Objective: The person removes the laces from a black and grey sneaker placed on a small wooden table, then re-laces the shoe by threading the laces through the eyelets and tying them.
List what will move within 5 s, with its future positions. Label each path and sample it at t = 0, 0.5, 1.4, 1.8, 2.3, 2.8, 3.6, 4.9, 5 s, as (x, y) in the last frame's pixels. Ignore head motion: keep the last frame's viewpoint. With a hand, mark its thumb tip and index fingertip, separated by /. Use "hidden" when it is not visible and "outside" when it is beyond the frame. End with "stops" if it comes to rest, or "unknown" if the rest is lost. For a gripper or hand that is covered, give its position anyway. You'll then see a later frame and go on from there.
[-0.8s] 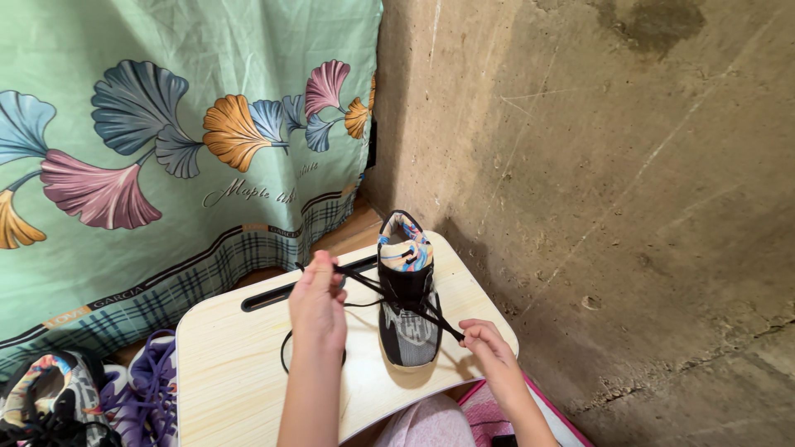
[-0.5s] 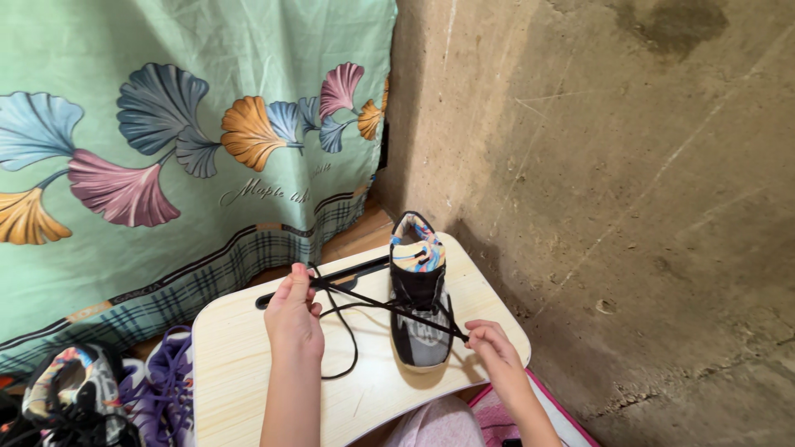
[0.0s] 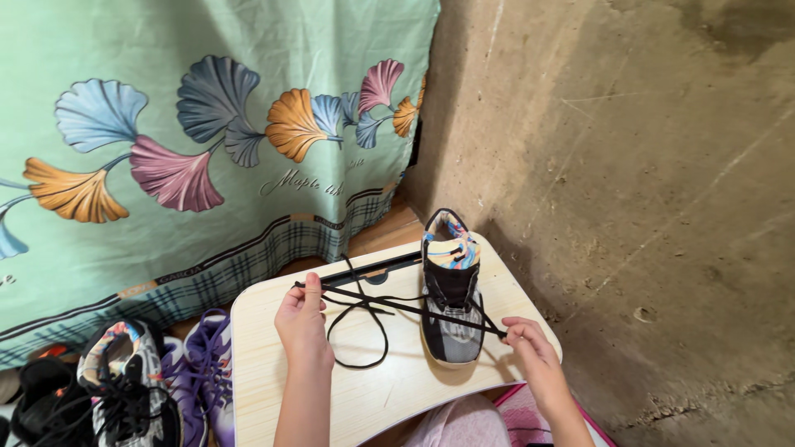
black shoelace: (395, 304) (387, 320) (380, 330) (404, 330) (410, 309) (423, 300) stops
left hand: (311, 275)/(316, 294) (246, 302)/(254, 321) (126, 348)/(148, 360) (310, 302)/(316, 314) (437, 301)/(431, 300) (422, 299)/(419, 287) (420, 294)/(417, 285) (423, 288)/(421, 286) (423, 286)/(419, 287)
right hand: (514, 337)/(508, 343) (521, 333)/(515, 335) (519, 327)/(513, 322) (502, 320)/(503, 309) (439, 316)/(430, 315) (452, 290)/(456, 285) (436, 287)/(445, 284) (434, 288)/(436, 285) (436, 289)/(437, 286)

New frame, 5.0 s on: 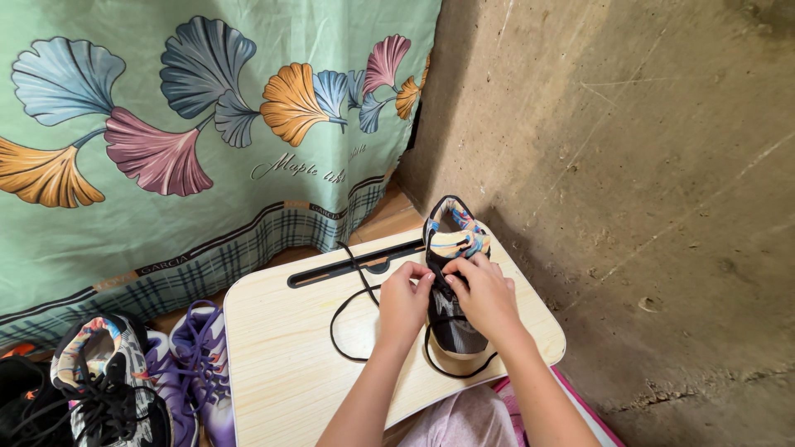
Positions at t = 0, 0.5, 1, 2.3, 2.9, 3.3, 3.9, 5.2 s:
black shoelace: (434, 283) (414, 285) (412, 285) (394, 314) (395, 304) (398, 323) (395, 300) (376, 285)
left hand: (432, 275)/(428, 276) (360, 284)/(359, 288) (318, 307)/(316, 310) (364, 336)/(363, 323) (389, 307)/(388, 309) (382, 349)/(384, 348) (391, 304)/(390, 310) (323, 283)/(316, 283)
right hand: (447, 279)/(448, 275) (481, 287)/(479, 277) (508, 274)/(505, 258) (369, 351)/(370, 338) (383, 339)/(387, 327) (416, 310)/(409, 308) (403, 321)/(395, 318) (383, 312)/(397, 306)

